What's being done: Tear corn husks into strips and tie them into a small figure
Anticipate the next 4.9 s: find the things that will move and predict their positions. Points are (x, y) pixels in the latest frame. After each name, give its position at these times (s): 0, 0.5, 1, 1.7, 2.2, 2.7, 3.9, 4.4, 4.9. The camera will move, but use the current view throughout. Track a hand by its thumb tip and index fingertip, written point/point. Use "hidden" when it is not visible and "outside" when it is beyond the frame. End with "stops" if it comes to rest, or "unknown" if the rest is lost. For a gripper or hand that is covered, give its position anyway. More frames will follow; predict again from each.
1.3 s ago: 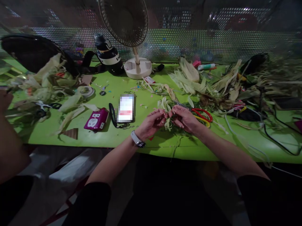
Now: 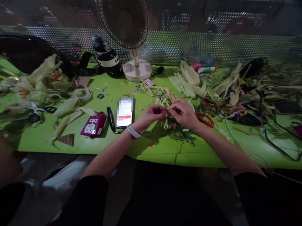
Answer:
left hand: (171, 117)/(167, 112) (163, 110)/(165, 104) (170, 113)/(166, 122) (164, 111)/(162, 114) (166, 111)/(164, 114) (172, 122)/(168, 119) (172, 125)/(169, 123) (171, 121)/(164, 120) (170, 122)/(170, 118)
right hand: (169, 110)/(170, 112) (172, 102)/(174, 107) (173, 102)/(175, 106) (168, 109)/(171, 112) (168, 111)/(172, 113) (169, 116)/(169, 118) (175, 119)/(168, 121) (174, 120)/(170, 120) (173, 123)/(173, 125)

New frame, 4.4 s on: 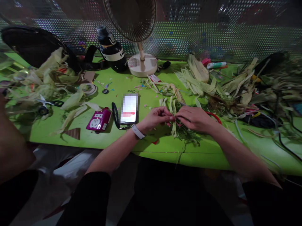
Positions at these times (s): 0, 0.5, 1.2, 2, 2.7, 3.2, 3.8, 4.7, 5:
pale green corn husk figure: (173, 116) (175, 117) (174, 117) (168, 113) (170, 110) (170, 109) (172, 110) stops
left hand: (177, 120)/(169, 118) (175, 121)/(175, 116) (175, 119)/(173, 116) (171, 115)/(168, 109) (171, 113)/(167, 108) (167, 115)/(169, 112) (166, 117)/(170, 114) (165, 117)/(170, 113) (166, 116)/(174, 111)
right hand: (179, 118)/(175, 118) (179, 122)/(178, 123) (178, 123)/(178, 125) (174, 119)/(169, 107) (174, 118)/(174, 113) (175, 115)/(172, 110) (172, 116)/(168, 114) (174, 114)/(172, 114) (176, 112)/(173, 112)

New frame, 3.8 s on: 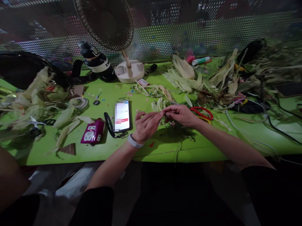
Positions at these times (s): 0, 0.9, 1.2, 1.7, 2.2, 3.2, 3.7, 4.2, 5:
left hand: (159, 118)/(162, 114) (158, 119)/(162, 114) (158, 118)/(164, 112) (160, 116)/(164, 111) (167, 123)/(164, 120) (168, 116)/(166, 124) (167, 114)/(167, 123) (166, 116)/(164, 120) (164, 115)/(162, 119)
right hand: (163, 116)/(160, 115) (164, 114)/(164, 115) (166, 112)/(164, 113) (170, 110)/(170, 111) (168, 111)/(167, 112) (168, 111)/(169, 112) (168, 111)/(169, 112) (171, 111)/(172, 110) (170, 112)/(171, 112)

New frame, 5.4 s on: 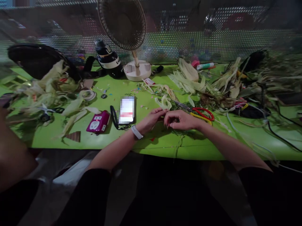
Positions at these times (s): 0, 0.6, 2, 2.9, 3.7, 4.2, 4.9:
pale green corn husk figure: (166, 107) (178, 116) (172, 110) (175, 108) (174, 108) (173, 106) (165, 107)
left hand: (170, 109)/(168, 114) (171, 72)/(170, 73) (168, 93)/(164, 95) (170, 97)/(169, 100) (170, 97)/(167, 99) (128, 71)/(145, 79) (165, 90)/(161, 92)
right hand: (171, 126)/(168, 125) (179, 106)/(174, 106) (169, 105)/(173, 103) (172, 101)/(176, 98) (170, 103)/(174, 101) (182, 101)/(179, 98) (146, 64)/(142, 58)

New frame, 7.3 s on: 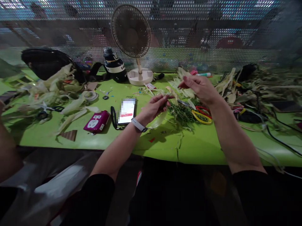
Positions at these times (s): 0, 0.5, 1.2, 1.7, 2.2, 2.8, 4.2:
pale green corn husk figure: (169, 100) (175, 106) (169, 83) (178, 97) (174, 98) (176, 97) (169, 99)
left hand: (170, 96)/(172, 98) (183, 111)/(182, 112) (171, 98)/(169, 101) (165, 92)/(168, 97) (165, 91)/(166, 94) (166, 93)/(166, 97) (165, 96)/(164, 95)
right hand: (180, 81)/(176, 90) (165, 97)/(177, 110) (165, 96)/(164, 93) (166, 100)/(164, 102) (174, 90)/(170, 96) (182, 88)/(177, 89) (167, 102)/(167, 102)

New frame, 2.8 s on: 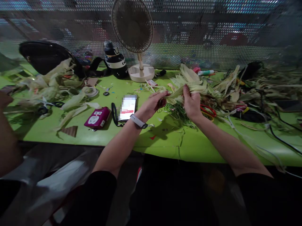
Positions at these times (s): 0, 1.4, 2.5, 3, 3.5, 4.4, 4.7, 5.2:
pale green corn husk figure: (178, 94) (171, 97) (170, 99) (171, 100) (171, 99) (171, 101) (171, 100) (172, 103)
left hand: (168, 89)/(168, 94) (167, 92)/(165, 92) (164, 94)/(168, 89) (170, 96)/(173, 93) (166, 93)/(173, 89) (166, 93)/(169, 95) (164, 92)/(168, 96) (169, 96)/(172, 98)
right hand: (185, 85)/(179, 86) (169, 99)/(168, 99) (171, 95)/(173, 93) (171, 95)/(173, 98) (169, 97)/(171, 98) (168, 100)/(170, 99) (169, 101)/(170, 98) (168, 102)/(167, 104)

